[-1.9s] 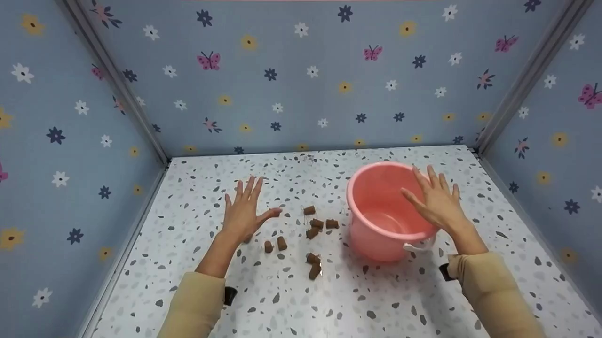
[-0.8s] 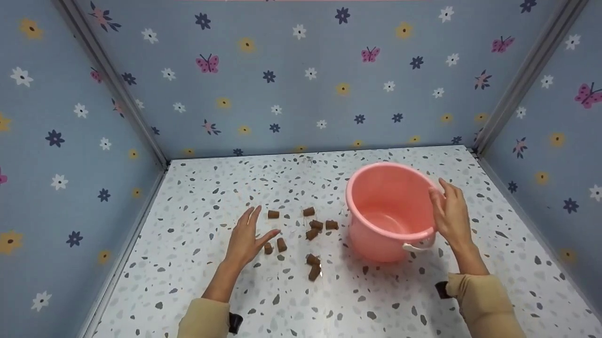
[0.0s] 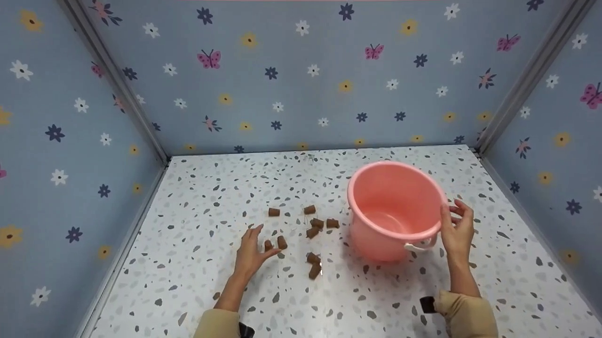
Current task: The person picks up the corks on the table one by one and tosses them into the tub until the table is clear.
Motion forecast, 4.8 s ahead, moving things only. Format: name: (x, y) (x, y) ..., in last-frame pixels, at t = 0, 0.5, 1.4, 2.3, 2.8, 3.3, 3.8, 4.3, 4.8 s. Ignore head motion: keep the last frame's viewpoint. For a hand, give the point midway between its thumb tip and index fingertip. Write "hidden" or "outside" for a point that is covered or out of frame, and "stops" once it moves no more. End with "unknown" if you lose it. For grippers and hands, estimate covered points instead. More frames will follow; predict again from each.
small brown cork: (268, 245) (268, 245) (267, 244) (273, 232) (285, 221) (307, 209) (327, 196) (349, 190) (364, 190)
left hand: (264, 232) (263, 238) (265, 241) (270, 228) (283, 219) (305, 204) (324, 192) (347, 188) (361, 185)

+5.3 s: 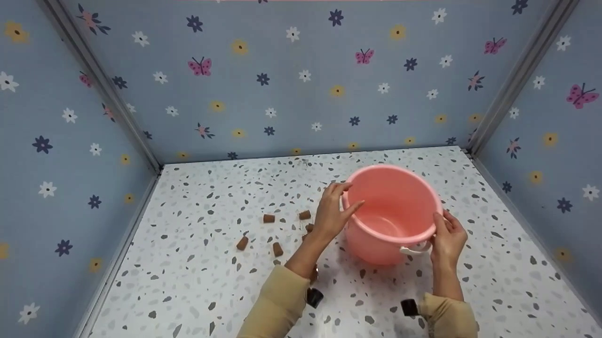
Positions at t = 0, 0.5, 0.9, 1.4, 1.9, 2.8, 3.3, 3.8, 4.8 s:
small brown cork: (310, 265) (310, 265) (310, 265) (310, 265) (310, 265) (310, 265) (309, 264) (310, 262) (313, 245)
left hand: (351, 188) (336, 193) (324, 202) (314, 220) (305, 237) (301, 255) (302, 257) (301, 255) (304, 240)

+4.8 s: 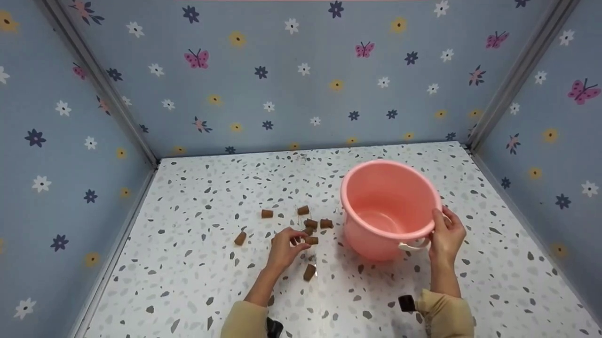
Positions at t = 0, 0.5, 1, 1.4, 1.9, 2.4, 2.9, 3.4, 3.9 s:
small brown cork: (311, 240) (318, 226) (323, 212) (337, 201) (356, 197) (368, 195) (372, 204) (375, 213) (375, 213)
left hand: (303, 236) (310, 224) (316, 210) (329, 200) (348, 195) (359, 192) (356, 188) (342, 194) (325, 208)

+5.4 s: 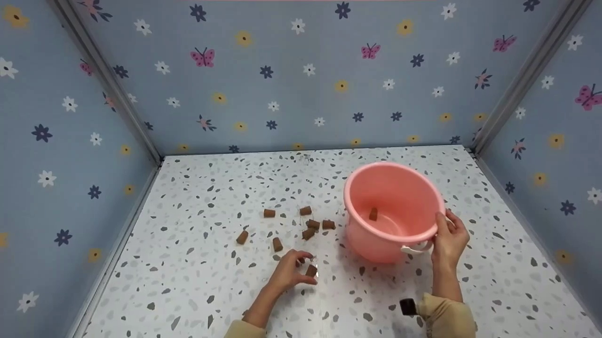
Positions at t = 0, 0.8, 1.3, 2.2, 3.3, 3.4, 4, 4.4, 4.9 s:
small brown cork: (311, 271) (311, 272) (311, 270) (319, 254) (337, 222) (341, 219) (363, 204) (374, 199) (364, 216)
left hand: (308, 265) (305, 269) (305, 268) (313, 249) (333, 218) (336, 214) (359, 200) (370, 196) (359, 184)

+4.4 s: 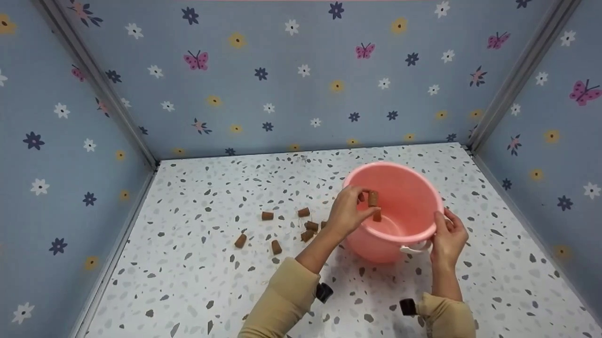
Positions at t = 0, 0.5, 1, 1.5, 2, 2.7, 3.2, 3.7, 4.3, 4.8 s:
small brown cork: (373, 199) (362, 216) stops
left hand: (368, 196) (356, 185) (336, 183) (302, 183) (278, 196) (251, 214) (239, 225) (236, 234) stops

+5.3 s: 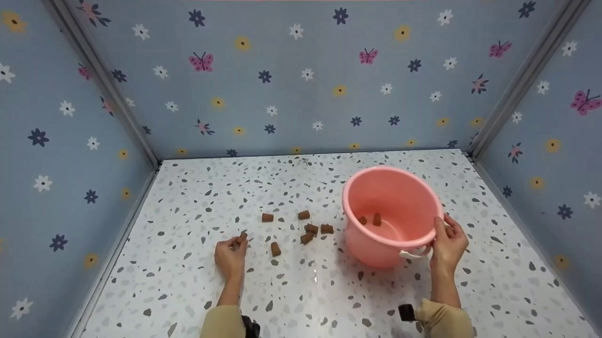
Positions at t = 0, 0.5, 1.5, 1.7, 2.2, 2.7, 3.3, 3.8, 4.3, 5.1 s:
small brown cork: (241, 238) (250, 230) (288, 211) (297, 208) (324, 206) (350, 206) (372, 204) (374, 217) (376, 229) (376, 229)
left hand: (235, 235) (245, 227) (284, 208) (293, 206) (320, 204) (345, 203) (368, 202) (376, 203) (364, 195) (328, 202)

